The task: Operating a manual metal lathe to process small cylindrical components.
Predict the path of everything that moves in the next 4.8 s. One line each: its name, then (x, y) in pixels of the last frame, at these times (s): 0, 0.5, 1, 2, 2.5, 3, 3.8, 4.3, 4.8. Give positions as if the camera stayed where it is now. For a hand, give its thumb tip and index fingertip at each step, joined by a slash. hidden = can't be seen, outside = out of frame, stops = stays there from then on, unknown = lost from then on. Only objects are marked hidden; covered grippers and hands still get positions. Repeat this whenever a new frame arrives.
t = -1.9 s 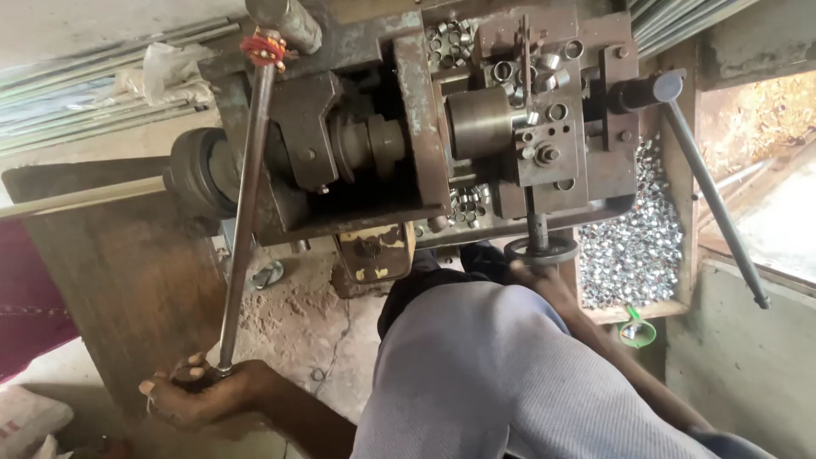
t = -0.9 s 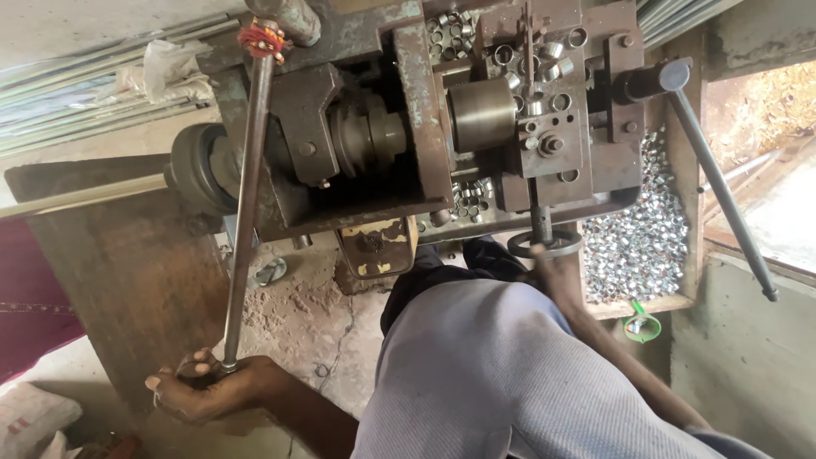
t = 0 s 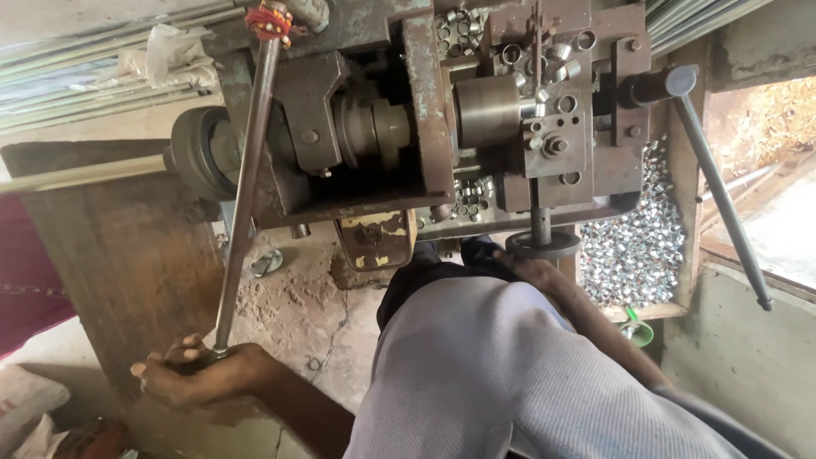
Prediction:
left hand: (142, 375)/(156, 353) (174, 365)/(150, 363) (149, 378)/(173, 350) (185, 349)/(169, 363) (167, 344)/(148, 353) (172, 355)/(144, 368) (175, 350)/(144, 372) (197, 344)/(171, 362) (175, 352)/(142, 366)
right hand: (502, 259)/(507, 259) (523, 256)/(519, 253) (599, 228)/(560, 246) (512, 254)/(516, 253) (554, 265)/(538, 256) (588, 232)/(558, 237) (497, 250)/(501, 257) (509, 253)/(514, 252) (554, 263)/(540, 255)

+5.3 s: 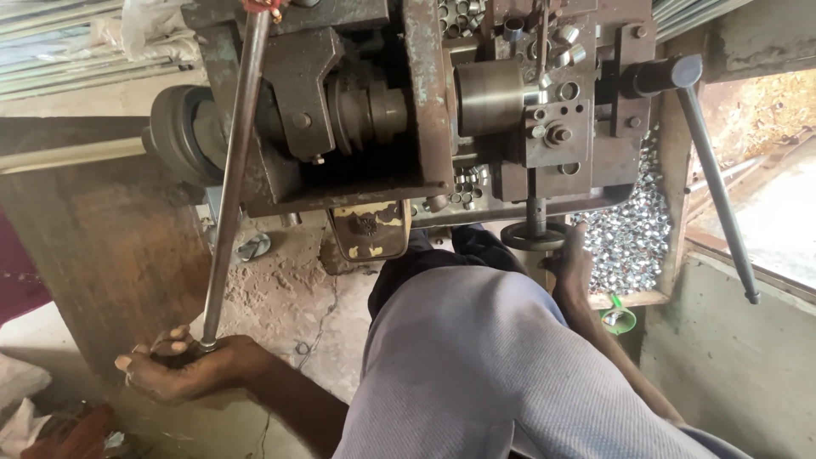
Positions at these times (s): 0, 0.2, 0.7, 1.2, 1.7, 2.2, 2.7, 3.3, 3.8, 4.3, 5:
left hand: (164, 330)/(123, 359) (167, 327)/(124, 355) (169, 325)/(133, 355) (148, 364)/(131, 341) (168, 333)/(128, 355) (167, 338)/(138, 358) (170, 329)/(136, 361) (167, 340)/(130, 351) stops
right hand: (579, 226)/(549, 244) (596, 221)/(555, 236) (553, 235)/(534, 252) (525, 265)/(514, 261) (517, 253)/(519, 248) (537, 236)/(533, 231) (604, 224)/(558, 237) (562, 246)/(550, 246) (525, 244)/(514, 230) (501, 247)/(505, 237) (596, 220)/(554, 236)

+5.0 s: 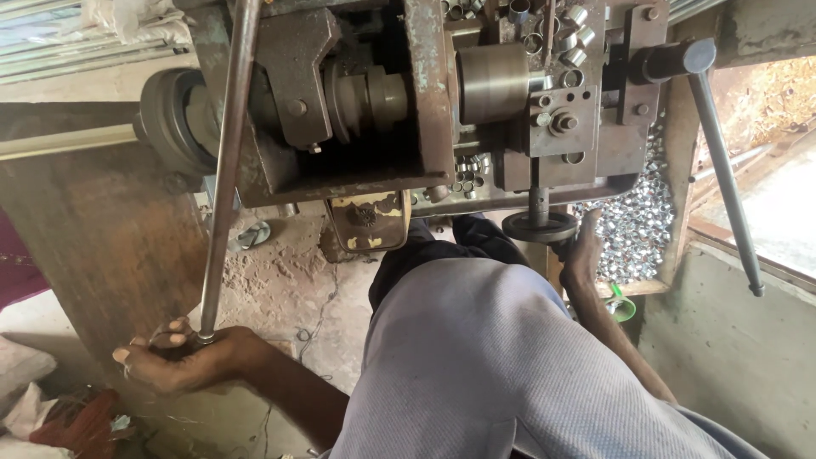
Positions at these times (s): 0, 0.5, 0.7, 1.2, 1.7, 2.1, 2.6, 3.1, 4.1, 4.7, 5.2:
left hand: (163, 340)/(125, 356) (164, 334)/(125, 349) (166, 328)/(128, 352) (153, 344)/(118, 344) (159, 333)/(117, 354) (160, 339)/(118, 355) (145, 359)/(128, 334) (168, 331)/(130, 347) (160, 338)/(122, 355) (160, 337)/(125, 355) (170, 328)/(131, 353)
right hand: (600, 213)/(556, 228) (512, 237)/(513, 230) (565, 246)/(548, 244) (509, 235)/(512, 232) (509, 240)/(509, 239) (601, 215)/(556, 226) (591, 219)/(557, 246) (567, 243)/(555, 253) (512, 239)/(509, 235) (602, 217)/(562, 240) (536, 227)/(531, 228)

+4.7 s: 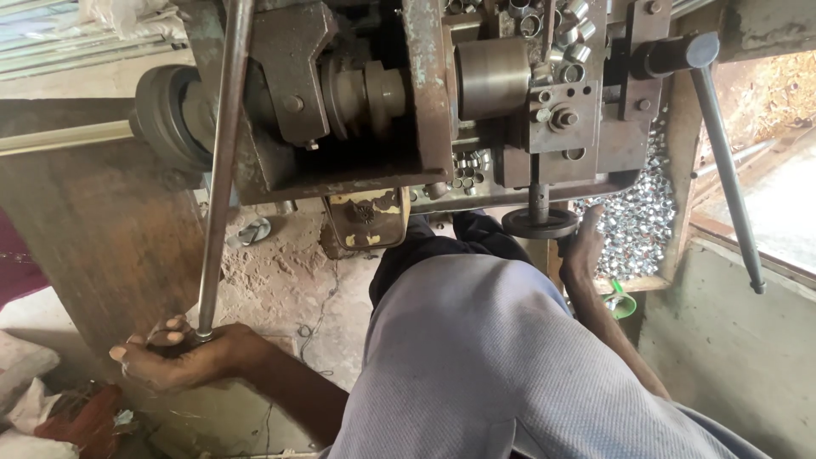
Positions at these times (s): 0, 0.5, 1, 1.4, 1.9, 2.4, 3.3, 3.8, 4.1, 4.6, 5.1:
left hand: (156, 333)/(120, 352) (165, 324)/(126, 350) (166, 328)/(158, 322) (160, 339)/(121, 349) (171, 316)/(125, 355) (168, 330)/(132, 357) (174, 330)/(142, 348) (157, 338)/(122, 357) (155, 339)/(120, 357) (156, 340)/(126, 346) (171, 324)/(128, 353)
right hand: (603, 210)/(563, 233) (537, 221)/(531, 222) (527, 223)/(525, 214) (560, 230)/(553, 217) (594, 210)/(554, 215) (601, 210)/(564, 233) (532, 230)/(526, 213) (513, 235)/(516, 223) (595, 212)/(558, 216) (604, 212)/(567, 246) (560, 241)/(546, 243)

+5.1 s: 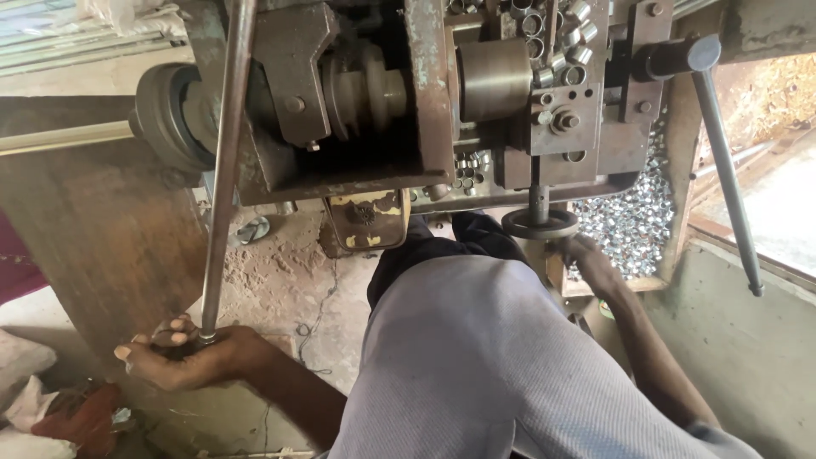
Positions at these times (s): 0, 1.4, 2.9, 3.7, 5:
left hand: (169, 320)/(126, 349) (172, 310)/(123, 351) (154, 334)/(111, 340) (162, 325)/(129, 350) (168, 323)/(131, 353)
right hand: (560, 242)/(546, 243) (600, 212)/(554, 224) (542, 240)/(534, 235) (602, 212)/(560, 231) (521, 236)/(516, 220)

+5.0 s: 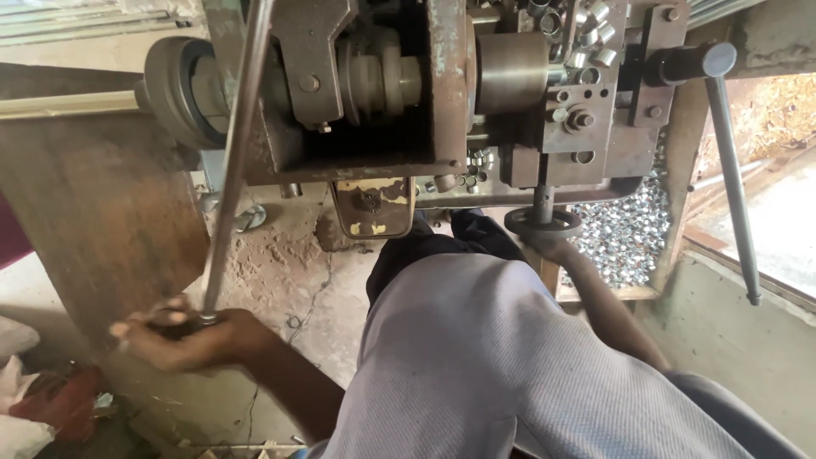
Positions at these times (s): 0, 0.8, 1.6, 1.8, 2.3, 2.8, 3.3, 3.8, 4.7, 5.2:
left hand: (162, 308)/(122, 336) (156, 321)/(119, 334) (159, 316)/(123, 331) (158, 320)/(117, 329) (172, 309)/(139, 335) (126, 337)/(113, 307) (170, 297)/(123, 329) (160, 320)/(118, 328) (171, 302)/(139, 333) (158, 321)/(117, 323)
right hand: (520, 236)/(515, 220) (597, 218)/(560, 220) (509, 232)/(512, 231) (562, 232)/(549, 226) (527, 237)/(515, 218) (510, 230)/(512, 229) (606, 215)/(563, 219) (580, 216)/(545, 236) (526, 232)/(518, 217) (503, 237)/(508, 225)

